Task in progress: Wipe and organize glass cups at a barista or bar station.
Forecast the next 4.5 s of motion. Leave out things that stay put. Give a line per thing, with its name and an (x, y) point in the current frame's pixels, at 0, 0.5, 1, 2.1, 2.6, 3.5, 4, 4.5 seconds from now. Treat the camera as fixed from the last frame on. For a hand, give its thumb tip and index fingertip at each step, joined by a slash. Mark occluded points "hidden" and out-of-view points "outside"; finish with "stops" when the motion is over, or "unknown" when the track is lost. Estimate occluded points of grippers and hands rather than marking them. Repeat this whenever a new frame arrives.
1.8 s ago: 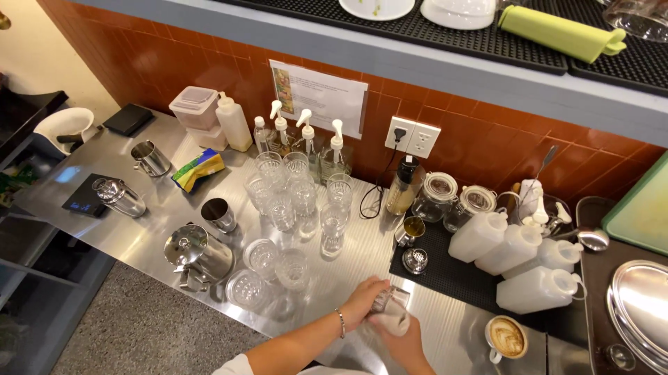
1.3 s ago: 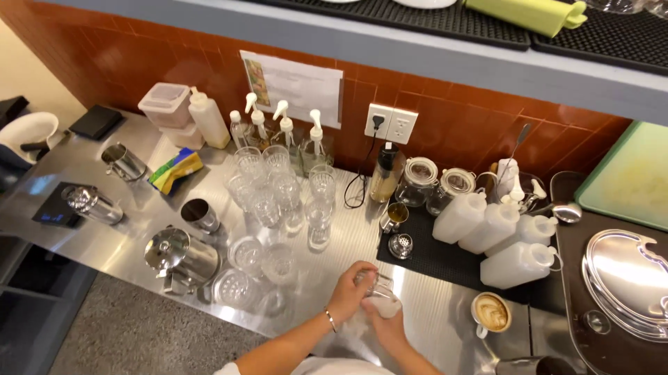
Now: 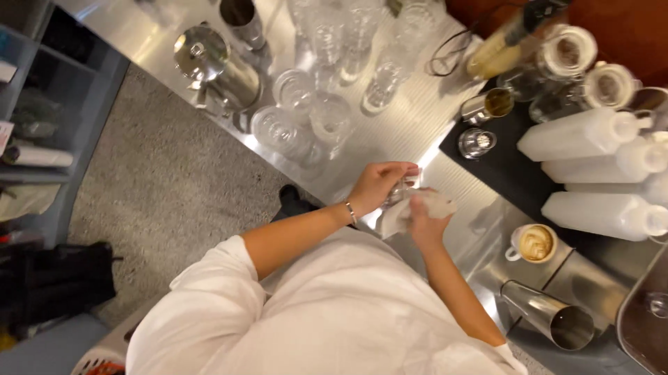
white cloth: (413, 211) (402, 183) (384, 180) (428, 184) (462, 182) (416, 197) (419, 200) (406, 204)
small clear glass: (402, 186) (339, 176) (315, 158) (316, 152) stops
small clear glass: (387, 75) (387, 75) (387, 75) (390, 52) (409, 124) (425, 177) (439, 171) (424, 177)
left hand: (405, 166)/(415, 166) (347, 201)/(339, 161) (333, 180)/(306, 149) (409, 67)/(372, 42) (417, 140)/(412, 107) (415, 169)/(417, 162) (436, 161)/(450, 152) (423, 165)/(434, 158)
right hand: (412, 197)/(417, 192) (420, 173)/(421, 169) (395, 171)/(394, 171) (448, 174)/(446, 170) (472, 196)/(468, 184) (403, 194)/(408, 187) (422, 188)/(426, 179) (407, 196)/(410, 187)

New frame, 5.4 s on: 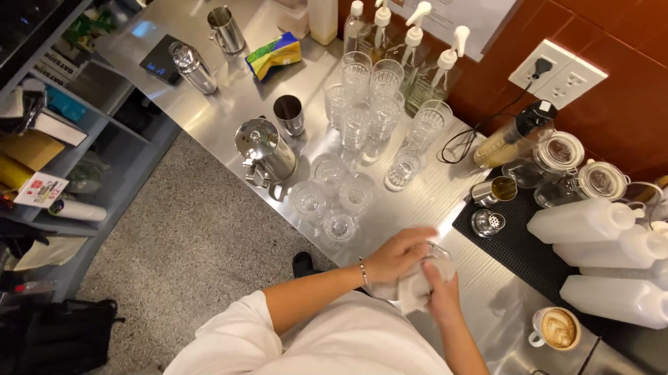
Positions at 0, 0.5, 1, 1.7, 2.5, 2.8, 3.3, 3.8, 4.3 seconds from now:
white cloth: (422, 282) (403, 279) (402, 273) (395, 266) (417, 276) (438, 266) (473, 283) (542, 299) (487, 314)
small clear glass: (434, 260) (406, 251) (364, 236) (328, 215) (384, 219) stops
small clear glass: (403, 169) (403, 169) (403, 169) (403, 169) (403, 169) (403, 169) (415, 165) (470, 245) (478, 260)
left hand: (427, 248)/(432, 235) (400, 238)/(411, 223) (376, 278)/(388, 252) (348, 251)/(321, 221) (356, 258)/(330, 250) (402, 237)/(386, 220) (428, 175)/(396, 158) (476, 263)/(475, 241) (477, 270)/(473, 253)
right hand: (427, 267)/(428, 256) (404, 266)/(407, 259) (411, 270)/(409, 254) (409, 258)/(409, 257) (431, 267)/(428, 264) (472, 264)/(466, 253) (504, 294)/(489, 278) (580, 331)/(570, 313) (485, 325)/(494, 301)

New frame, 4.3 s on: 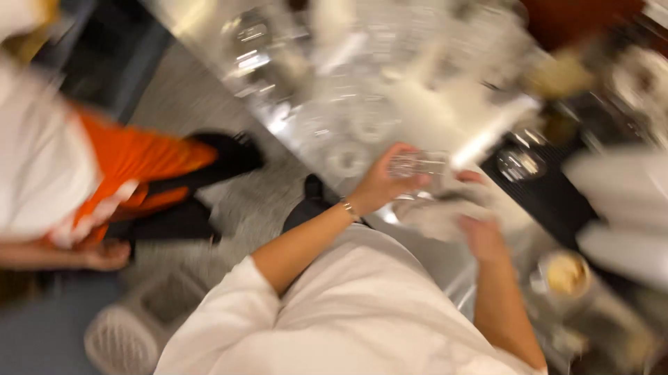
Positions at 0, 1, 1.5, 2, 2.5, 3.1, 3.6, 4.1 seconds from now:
white cloth: (447, 211) (414, 210) (403, 211) (376, 172) (369, 165) (374, 157) (307, 49) hidden
small clear glass: (420, 171) (424, 177) (368, 198) (271, 216) (273, 194) (274, 188) stops
left hand: (424, 177)/(418, 156) (420, 181)/(415, 163) (375, 214)/(375, 187) (299, 223)/(254, 199) (297, 200)/(255, 185) (304, 201)/(251, 192) (256, 199)/(213, 168) (247, 198)/(220, 150)
right hand: (448, 222)/(449, 197) (406, 198)/(414, 188) (396, 204)/(390, 193) (415, 150)/(393, 150) (405, 155)/(380, 136) (409, 143)/(378, 130) (305, 67)/(322, 22) (346, 158)/(353, 139)

